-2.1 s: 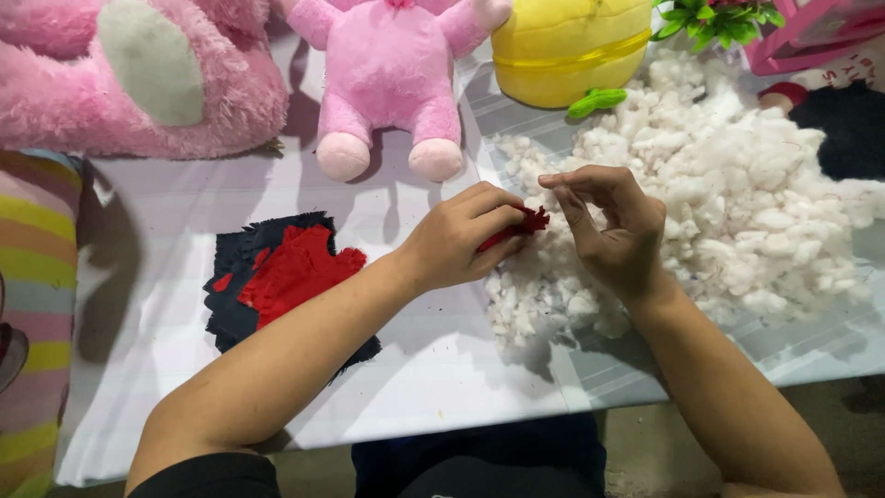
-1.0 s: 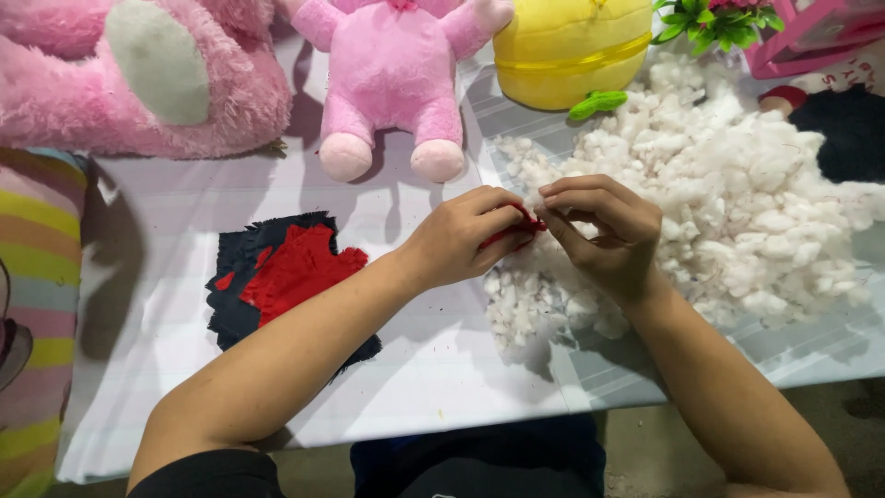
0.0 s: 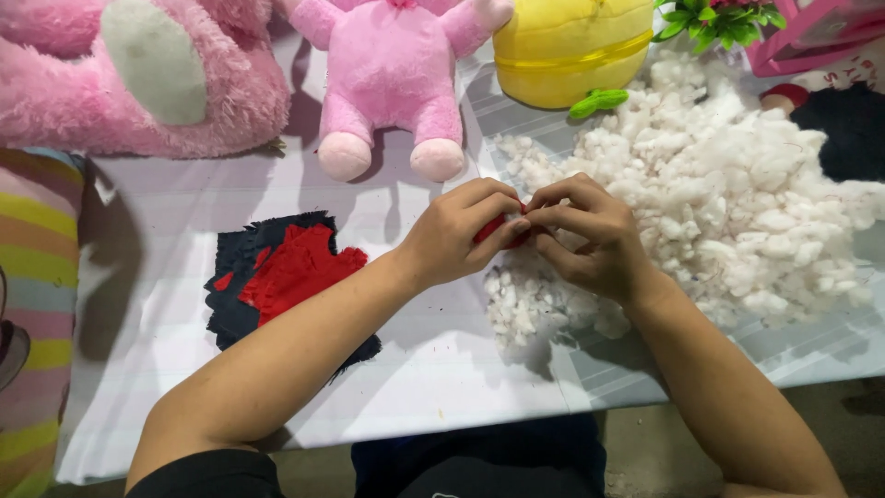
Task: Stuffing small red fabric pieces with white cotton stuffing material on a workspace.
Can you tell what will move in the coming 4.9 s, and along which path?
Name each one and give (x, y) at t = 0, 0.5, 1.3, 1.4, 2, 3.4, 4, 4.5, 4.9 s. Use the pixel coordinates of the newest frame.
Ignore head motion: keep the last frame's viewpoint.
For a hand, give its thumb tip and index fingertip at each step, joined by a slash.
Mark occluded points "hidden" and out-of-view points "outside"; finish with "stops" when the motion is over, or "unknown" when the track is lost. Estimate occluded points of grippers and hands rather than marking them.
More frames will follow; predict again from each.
right hand: (537, 222)/(525, 224) (535, 211)/(536, 208) (526, 217)/(529, 219) stops

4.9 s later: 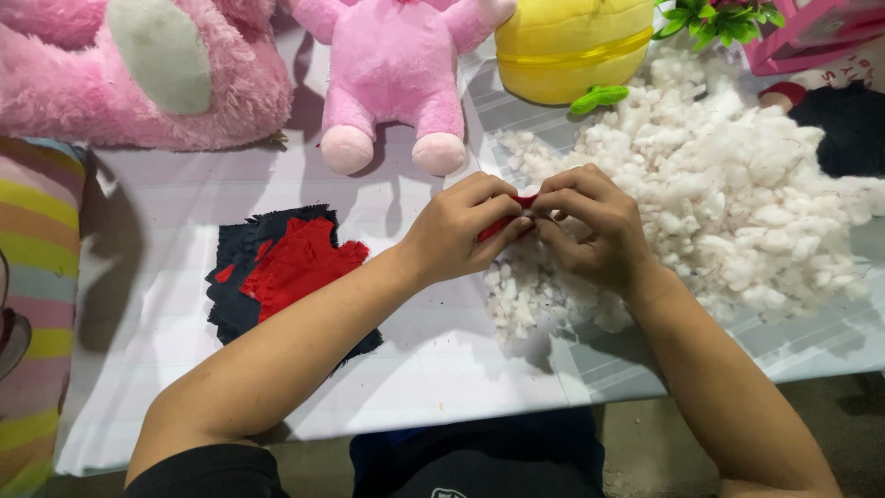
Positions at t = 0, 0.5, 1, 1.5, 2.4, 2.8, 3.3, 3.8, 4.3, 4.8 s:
small red fabric pouch: (506, 219) (504, 217) (504, 216) (522, 211) (529, 210) (536, 209) (529, 211) (530, 215) (526, 223) (517, 221)
left hand: (525, 217)/(518, 216) (522, 220)/(520, 211) (528, 225)/(511, 212) (530, 222)/(533, 217) (522, 215)/(529, 212) (526, 214)/(532, 213) (515, 201)/(528, 198) (512, 206)/(531, 203) stops
right hand: (536, 210)/(529, 210) (530, 211)/(528, 207) (530, 203)/(536, 202) (544, 219)/(532, 211) (538, 214)/(541, 215) (545, 210)/(537, 201) (548, 208)/(532, 199) (556, 191)/(548, 190) (544, 203)/(536, 207) (548, 203)/(532, 203)

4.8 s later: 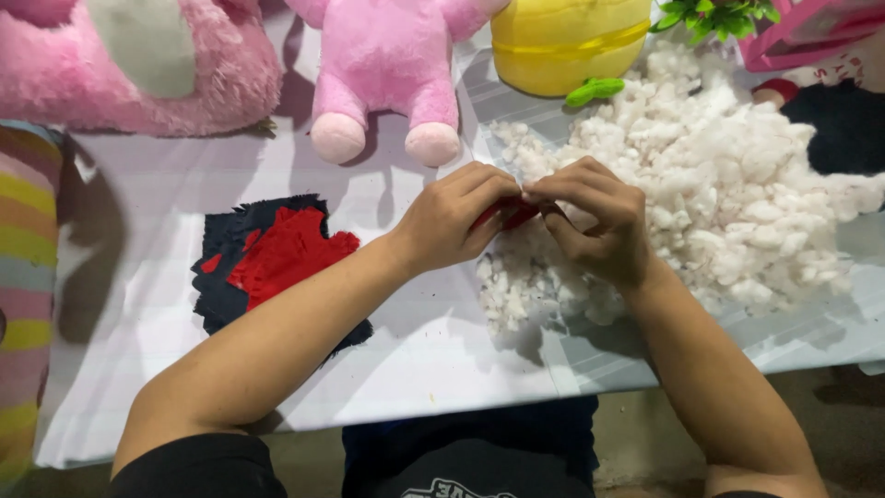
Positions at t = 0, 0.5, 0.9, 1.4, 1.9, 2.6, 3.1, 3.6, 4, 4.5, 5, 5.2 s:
left hand: (506, 204)/(521, 196) (511, 203)/(519, 199) (511, 209)/(519, 200) (511, 208)/(519, 201) (509, 213)/(518, 201) (502, 206)/(519, 195) (507, 203)/(522, 192) (506, 201)/(520, 191) (508, 200)/(517, 183) (484, 174)/(502, 175) (519, 200)/(504, 185) (510, 187)/(499, 184)
right hand: (542, 196)/(526, 195) (531, 201)/(532, 196) (529, 198)/(527, 202) (529, 201)/(526, 202) (536, 199)/(531, 203) (524, 197)/(526, 200) (520, 206)/(520, 203) (515, 209)/(521, 200) (527, 198)/(530, 194) (534, 208)/(522, 186) (522, 221)/(530, 215) (530, 205)/(531, 202)

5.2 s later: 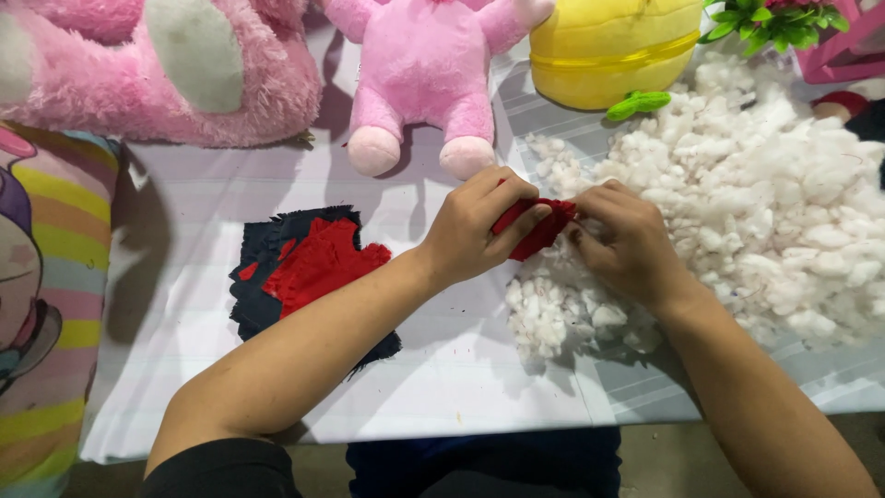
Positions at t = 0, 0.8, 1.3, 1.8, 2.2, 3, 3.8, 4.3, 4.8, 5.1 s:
left hand: (546, 207)/(534, 203) (549, 212)/(541, 210) (540, 200)/(540, 195) (547, 206)/(549, 201) (549, 214)/(552, 208) (557, 223)/(553, 209) (551, 217)/(549, 219) (549, 213)/(545, 218) (548, 216)/(544, 219) (550, 220)/(543, 223)
right hand: (565, 223)/(566, 220) (592, 192)/(588, 190) (582, 197)/(581, 204) (582, 197)/(580, 198) (591, 197)/(575, 190) (582, 201)/(574, 208) (565, 212)/(558, 217) (602, 186)/(593, 189) (577, 217)/(569, 201) (552, 226)/(550, 212)

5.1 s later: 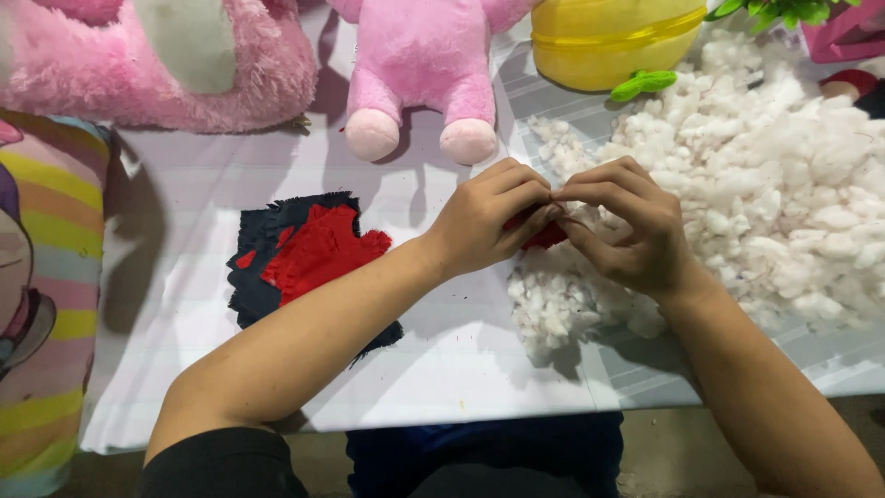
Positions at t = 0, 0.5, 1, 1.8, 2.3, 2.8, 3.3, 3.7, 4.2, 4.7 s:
small red fabric pouch: (541, 227) (546, 226) (545, 227) (540, 223) (540, 220) (544, 225) (556, 225) (418, 276) (346, 320) (354, 346)
left hand: (555, 203)/(547, 207) (559, 206)/(551, 210) (557, 206)/(549, 211) (552, 202)/(544, 205) (554, 194)/(547, 200) (553, 197)/(544, 206) (570, 192)/(552, 201) (382, 245)/(393, 260) (317, 278)/(330, 292) (337, 318)/(349, 324)
right hand: (557, 210)/(555, 195) (574, 196)/(571, 199) (606, 170)/(594, 176) (583, 171)/(590, 164) (581, 177)/(587, 182) (590, 180)/(590, 186) (593, 175)/(594, 173) (610, 170)/(596, 171) (611, 184)/(596, 190) (643, 187)/(619, 186)

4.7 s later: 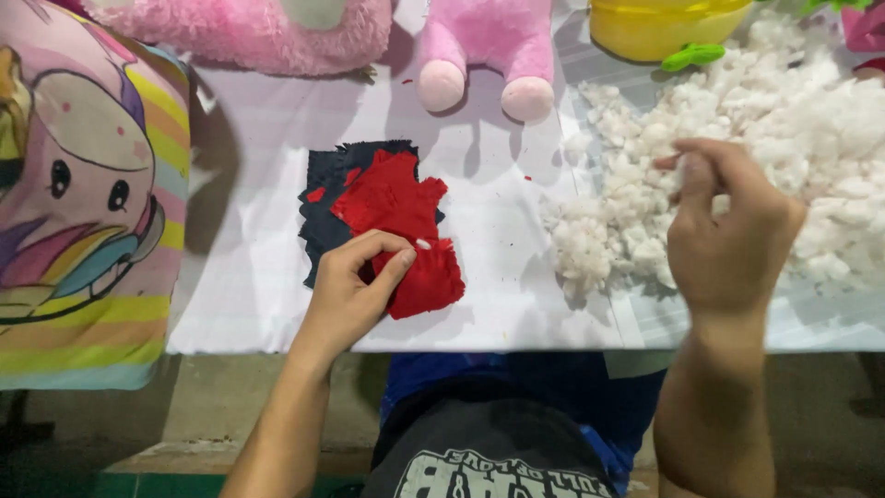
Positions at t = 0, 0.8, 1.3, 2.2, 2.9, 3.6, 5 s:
small red fabric pouch: (422, 278) (482, 252) (538, 239) (586, 232) (585, 242) (609, 241) (619, 241)
left hand: (409, 252)/(417, 260) (365, 212)/(361, 188) (267, 193)/(217, 168) (265, 246)/(236, 210) (267, 167)/(211, 141) (318, 197)/(312, 175) (377, 213)/(354, 175)
right hand: (698, 146)/(674, 146) (488, 258)/(522, 258) (548, 249)/(582, 256) (601, 238)/(634, 255) (599, 256)/(626, 263) (621, 251)/(652, 260) (633, 252)/(662, 266)

